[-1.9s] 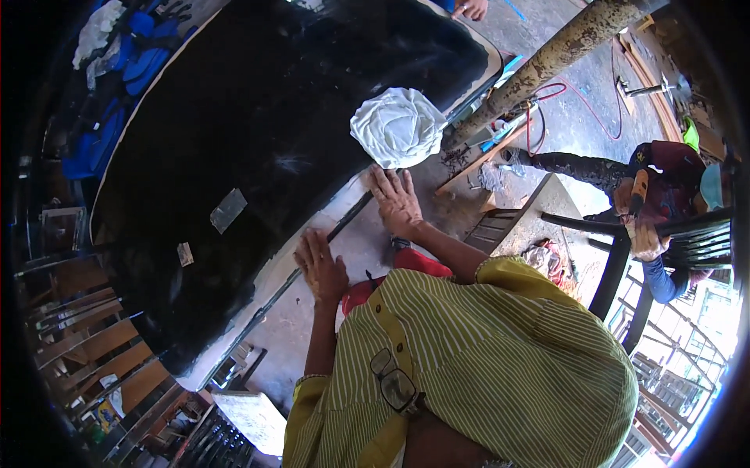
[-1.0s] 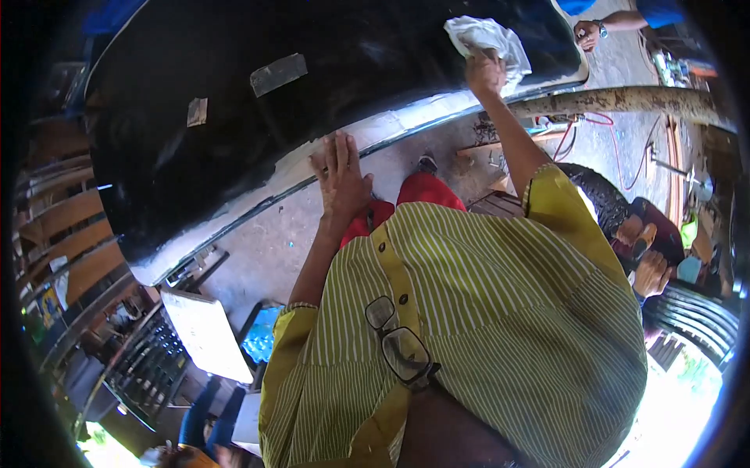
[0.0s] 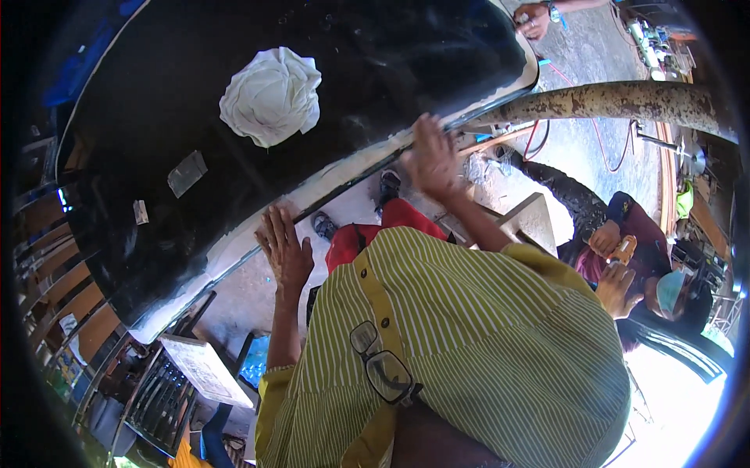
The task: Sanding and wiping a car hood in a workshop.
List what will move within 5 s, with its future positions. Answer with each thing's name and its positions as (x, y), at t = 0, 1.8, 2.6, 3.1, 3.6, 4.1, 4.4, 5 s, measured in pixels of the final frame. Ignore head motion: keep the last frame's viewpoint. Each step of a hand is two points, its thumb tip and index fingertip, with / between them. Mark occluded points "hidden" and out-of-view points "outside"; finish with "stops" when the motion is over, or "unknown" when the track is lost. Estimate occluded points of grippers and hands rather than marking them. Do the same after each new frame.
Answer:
left hand: (305, 240)/(282, 210) (185, 288)/(191, 290) (167, 301)/(170, 302) (163, 304)/(174, 305) (165, 299)/(173, 301) (165, 301)/(171, 297) (171, 306)/(177, 310) (268, 377)/(274, 375)
right hand: (410, 154)/(420, 123) (307, 208)/(311, 218) (429, 209)/(425, 212) (389, 184)/(396, 157) (326, 202)/(329, 174) (236, 317)/(221, 306) (212, 303)/(194, 296) (186, 303)/(164, 309)

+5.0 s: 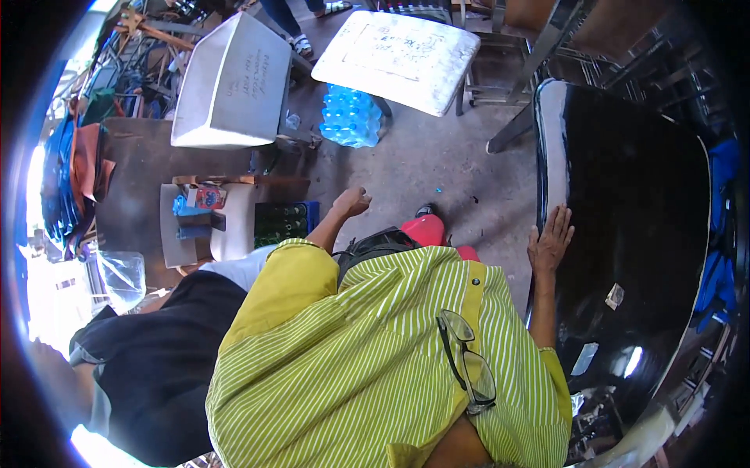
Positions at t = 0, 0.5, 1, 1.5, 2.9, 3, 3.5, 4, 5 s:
gray sandpaper sheet: (585, 359) (585, 359) (585, 359) (585, 359) (585, 359) (585, 359) (585, 359) (583, 355) (571, 121)
left hand: (372, 197)/(367, 196) (455, 169)/(452, 163) (488, 156)/(481, 151) (511, 112)/(505, 104) (566, 111)/(568, 87) (563, 105)/(563, 83) (555, 98)/(558, 77) (555, 101)/(553, 77) (544, 87)/(543, 94)
right hand: (535, 229)/(557, 206) (536, 173)/(561, 149) (529, 115)/(546, 94) (538, 114)/(553, 97) (527, 331)/(536, 336) (529, 353)/(536, 358) (595, 340)/(608, 347) (574, 359)/(588, 359) (554, 133)/(575, 142)

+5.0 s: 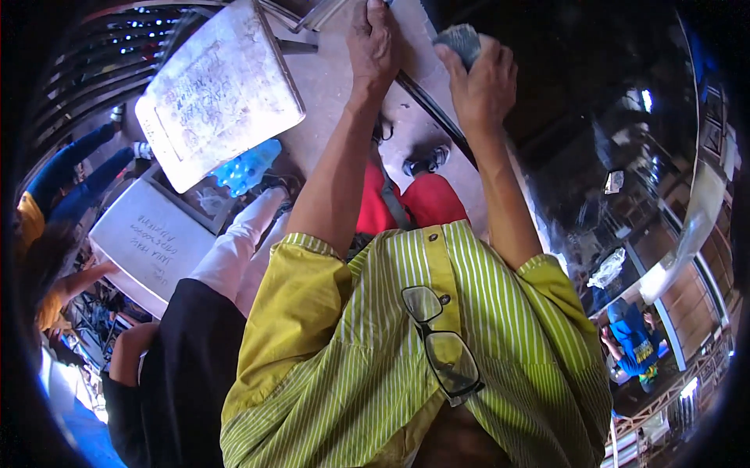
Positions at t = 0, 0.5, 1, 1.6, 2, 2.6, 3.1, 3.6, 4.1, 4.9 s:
gray sandpaper sheet: (459, 46) (448, 45) (431, 19) (441, 41) (447, 55) (459, 105) (433, 42) (477, 68) (518, 99) (430, 66)
left hand: (375, 5)/(382, 7) outside outside (386, 1)/(387, 7) (376, 3)/(378, 7) outside/(366, 3) outside/(387, 2) (354, 15)/(387, 1) (386, 54)/(385, 40) (386, 53)/(368, 45)
right hand: (444, 71)/(481, 60) (431, 40)/(476, 31) (437, 16)/(477, 10) outside (450, 82)/(436, 65) (446, 101)/(430, 79) (442, 56)/(420, 35) outside (519, 80)/(521, 45) (441, 54)/(434, 39)

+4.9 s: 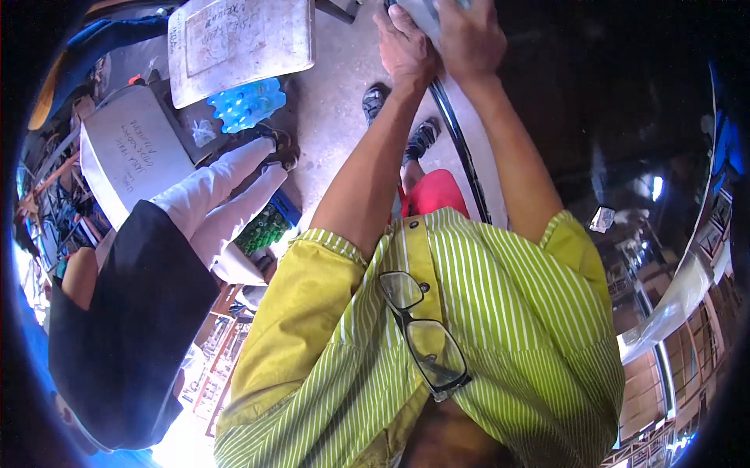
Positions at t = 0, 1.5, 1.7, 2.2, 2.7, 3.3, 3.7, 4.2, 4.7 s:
gray sandpaper sheet: (431, 16) hidden (489, 91) (482, 69) (465, 23) (592, 120) (589, 113) (591, 110) (571, 223)
left hand: (400, 9)/(389, 4) (401, 9)/(390, 6) (402, 10)/(388, 5) (401, 14)/(387, 5) (403, 13)/(389, 4) (455, 101)/(465, 65) (443, 25)/outside (443, 35)/outside (484, 177)/(502, 139)
right hand: (452, 22)/(449, 6) (469, 35)/(467, 20) (480, 84)/(473, 69) (472, 70)/(467, 54) (460, 28)/(460, 16) (603, 112)/(609, 99) (593, 117)/(598, 102) (585, 108)/(598, 100) (557, 216)/(582, 215)

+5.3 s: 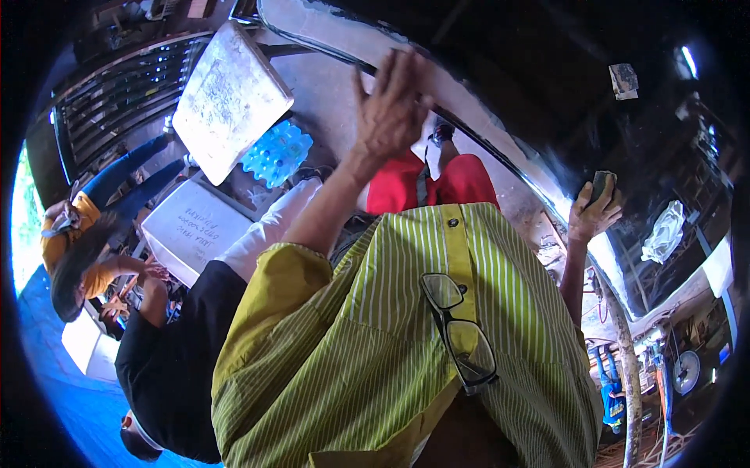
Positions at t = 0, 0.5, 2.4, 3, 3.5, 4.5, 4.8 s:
white cloth rag: (664, 232) (664, 232) (664, 232) (669, 229) (585, 215) outside (380, 1)
gray sandpaper sheet: (602, 188) (601, 188) (638, 183) (632, 183) (632, 183) hidden hidden
left hand: (430, 100)/(422, 60) (383, 58)/(359, 22) (545, 198)/(540, 166) (585, 177)/(605, 156) (471, 171)/(458, 148) (396, 256)/(389, 250) (420, 274)/(416, 269)
right hand: (588, 182)/(610, 174) (587, 182)/(609, 174) (619, 176)/(637, 165) (654, 217)/(671, 228) (579, 228)/(592, 214) outside (416, 11)/outside

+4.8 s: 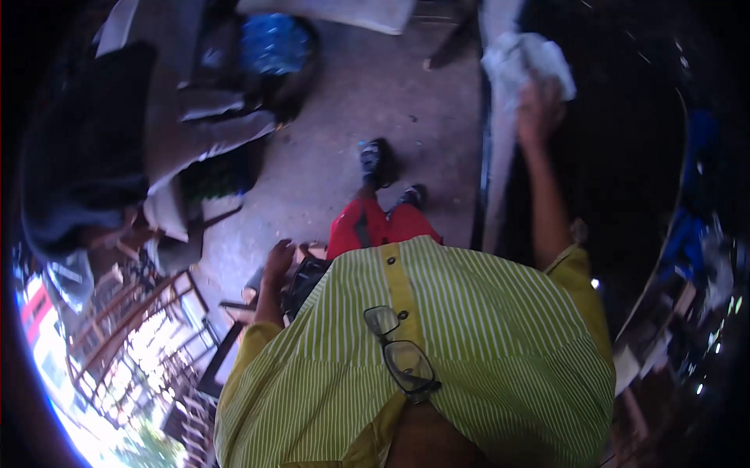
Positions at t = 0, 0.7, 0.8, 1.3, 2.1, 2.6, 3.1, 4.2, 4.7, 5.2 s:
white cloth rag: (527, 69) (504, 88) (503, 48) outside (479, 170) (501, 4) outside (493, 46) (504, 61) (508, 62)
left hand: (293, 245)/(289, 238) (277, 156)/(275, 151) (276, 165)/(274, 160) (296, 220)/(295, 220) (280, 229)/(277, 225) (295, 208)/(292, 204) (301, 215)/(297, 213) (305, 240)/(304, 236) (337, 271)/(341, 269) (327, 272)/(330, 269)
right hand: (527, 93)/(537, 77) (505, 104)/(529, 86) (506, 66)/(524, 46) outside (486, 171)/(519, 152) (499, 14)/(524, 2) outside (496, 46)/(518, 40) (516, 50)/(537, 34) (514, 52)/(531, 33)

